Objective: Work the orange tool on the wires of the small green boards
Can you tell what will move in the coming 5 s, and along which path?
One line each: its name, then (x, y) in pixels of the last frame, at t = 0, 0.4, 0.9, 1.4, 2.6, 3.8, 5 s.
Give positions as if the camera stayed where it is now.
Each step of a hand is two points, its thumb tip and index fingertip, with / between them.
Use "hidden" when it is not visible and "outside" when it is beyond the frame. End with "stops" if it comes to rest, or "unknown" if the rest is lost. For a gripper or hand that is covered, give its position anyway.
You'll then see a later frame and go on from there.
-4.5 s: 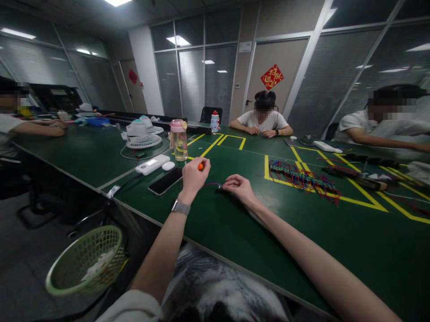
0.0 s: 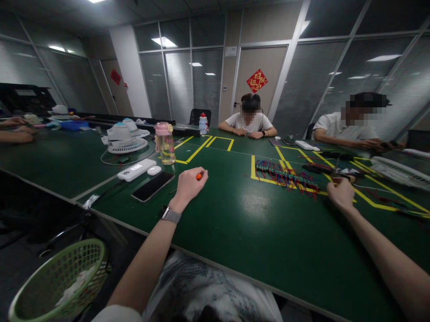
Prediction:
orange screwdriver: (200, 175) (199, 175) (199, 176) (200, 177) hidden (209, 168) (209, 163)
small green board with wires: hidden hidden hidden (254, 177) (207, 198) (205, 192) (206, 191)
left hand: (207, 173)/(206, 178) (206, 172)/(205, 179) (206, 172)/(205, 179) (207, 173)/(206, 179) (201, 148)/(206, 158) (209, 155)/(214, 153) (216, 158)/(218, 156)

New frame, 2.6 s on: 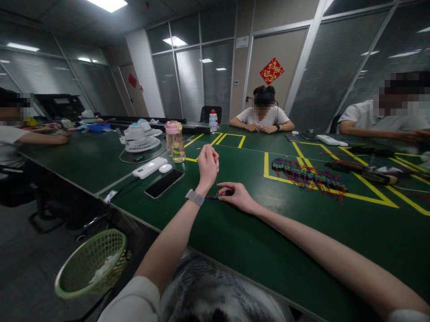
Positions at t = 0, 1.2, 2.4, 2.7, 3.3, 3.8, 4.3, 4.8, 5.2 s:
left hand: (209, 145)/(214, 156) (217, 153)/(223, 151) (224, 156)/(226, 153) (219, 153)/(224, 148) (216, 153)/(218, 149) stops

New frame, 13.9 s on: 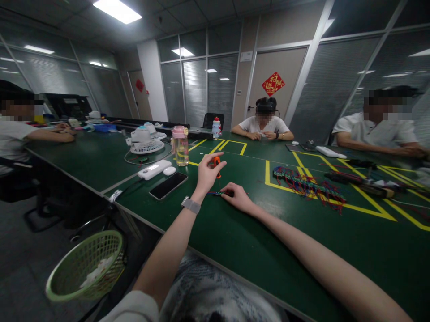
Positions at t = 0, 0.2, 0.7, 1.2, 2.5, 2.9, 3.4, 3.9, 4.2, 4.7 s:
left hand: (225, 162)/(223, 153) (220, 158)/(223, 151) (218, 158)/(223, 149) (219, 158)/(223, 150) (220, 157)/(221, 152) (221, 158)/(222, 152) (225, 162)/(226, 155) (234, 162)/(233, 157) (233, 162)/(234, 152) (230, 163)/(233, 154)

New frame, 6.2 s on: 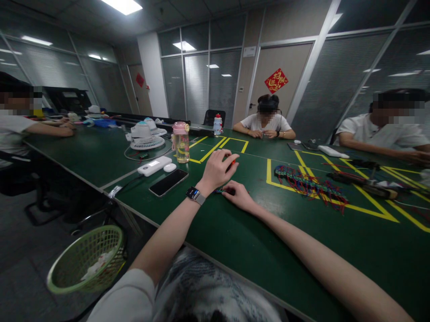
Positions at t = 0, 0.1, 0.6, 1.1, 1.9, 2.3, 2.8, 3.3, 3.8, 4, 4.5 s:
orange screwdriver: (233, 165) (232, 165) (225, 166) (223, 166) (221, 164) (222, 165) (224, 166) (220, 166) stops
left hand: (235, 163)/(239, 156) (232, 159)/(238, 153) (225, 155)/(231, 152) (224, 156)/(229, 149) (221, 155)/(226, 147) (222, 155)/(227, 151) (226, 158)/(229, 152) (226, 157)/(226, 154) (227, 158)/(226, 153) (222, 155)/(227, 150) (221, 155)/(224, 147)

